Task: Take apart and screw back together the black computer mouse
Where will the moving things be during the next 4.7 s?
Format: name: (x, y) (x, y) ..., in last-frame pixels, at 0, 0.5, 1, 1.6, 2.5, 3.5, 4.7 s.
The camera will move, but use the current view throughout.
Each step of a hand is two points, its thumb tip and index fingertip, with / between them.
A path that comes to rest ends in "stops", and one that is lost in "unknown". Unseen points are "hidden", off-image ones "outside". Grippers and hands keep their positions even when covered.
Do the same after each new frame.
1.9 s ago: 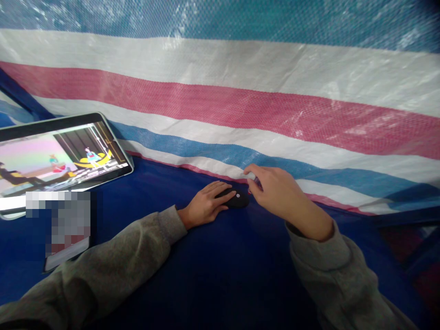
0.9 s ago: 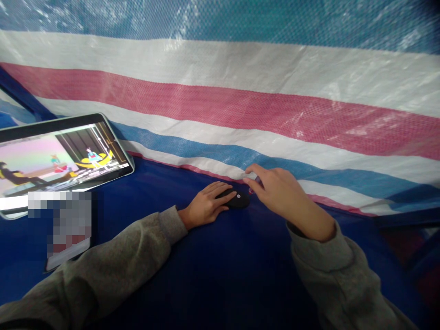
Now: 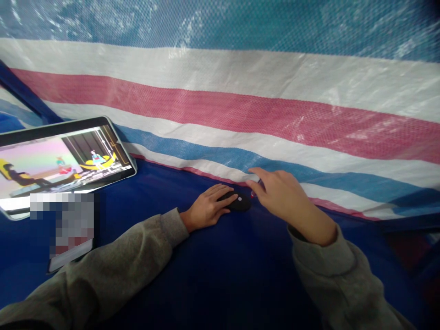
black computer mouse: (236, 198) (236, 198) (236, 198) (236, 198) (233, 198) (227, 203) (229, 210)
small red-handled screwdriver: (256, 188) (257, 188) (256, 189) (257, 186) (248, 215) (225, 227) (225, 227)
left hand: (229, 211)/(238, 197) (230, 211)/(238, 197) (229, 210)/(238, 197) (230, 211)/(238, 197) (226, 208)/(237, 193) (225, 203)/(229, 193) (222, 208)/(225, 206)
right hand: (249, 180)/(250, 172) (251, 179)/(248, 170) (249, 179)/(250, 175) (253, 184)/(247, 172) (251, 210)/(244, 207) (232, 216)/(235, 194) (233, 221)/(234, 199)

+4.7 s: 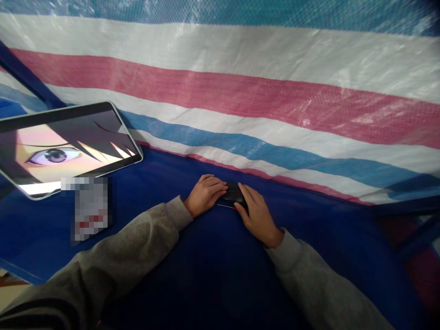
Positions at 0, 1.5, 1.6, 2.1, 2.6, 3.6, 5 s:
small red-handled screwdriver: (231, 207) (231, 207) (231, 207) (231, 207) (231, 207) (231, 207) (240, 210)
left hand: (225, 191)/(229, 190) (225, 191)/(227, 191) (225, 191)/(227, 192) (225, 191)/(228, 191) (225, 191)/(228, 191) (230, 201)/(233, 188) (230, 197)/(234, 181)
right hand: (236, 204)/(237, 183) (236, 205)/(238, 185) (236, 205)/(238, 185) (236, 205)/(238, 185) (236, 205)/(238, 185) (236, 205)/(237, 184) (255, 219)/(251, 216)

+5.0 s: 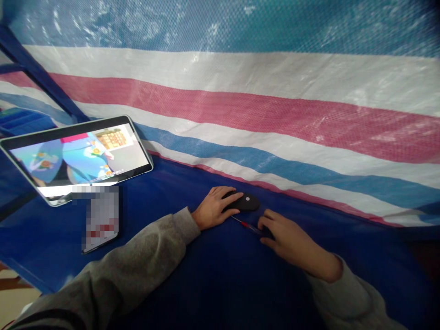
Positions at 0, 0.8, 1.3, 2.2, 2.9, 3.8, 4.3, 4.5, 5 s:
small red-handled screwdriver: (250, 227) (263, 189) (255, 196) (270, 192) (265, 192) (264, 191) (264, 196) stops
right hand: (266, 237)/(261, 233) (268, 184)/(265, 186) (265, 187)/(259, 190) (271, 188)/(269, 192) (269, 193)/(251, 185) (268, 188)/(254, 180) (266, 185)/(256, 182) (268, 186)/(258, 182) (267, 184)/(261, 187)

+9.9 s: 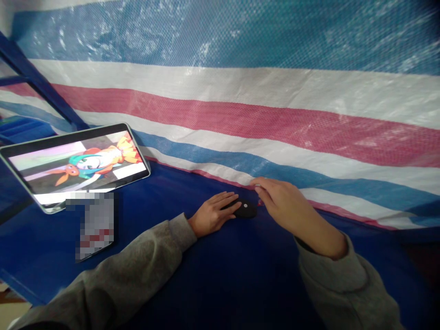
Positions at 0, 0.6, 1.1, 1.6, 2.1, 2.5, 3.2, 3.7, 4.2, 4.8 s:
small red-handled screwdriver: (260, 202) (259, 202) (259, 201) (259, 201) (264, 196) (261, 198) (249, 225) (236, 234) stops
left hand: (235, 217)/(243, 205) (234, 217)/(243, 205) (234, 217)/(242, 205) (235, 217)/(242, 205) (235, 217)/(242, 205) (234, 217)/(243, 205) (230, 214)/(241, 200) (233, 211)/(237, 198) (231, 206)/(236, 199) (230, 212)/(234, 206)
right hand: (259, 187)/(250, 188) (260, 188)/(251, 187) (259, 191)/(247, 188) (259, 188)/(252, 188) (260, 195)/(251, 189) (261, 190)/(252, 188) (258, 224)/(242, 221) (250, 233)/(241, 234) (238, 223)/(239, 201) (239, 222)/(240, 202)

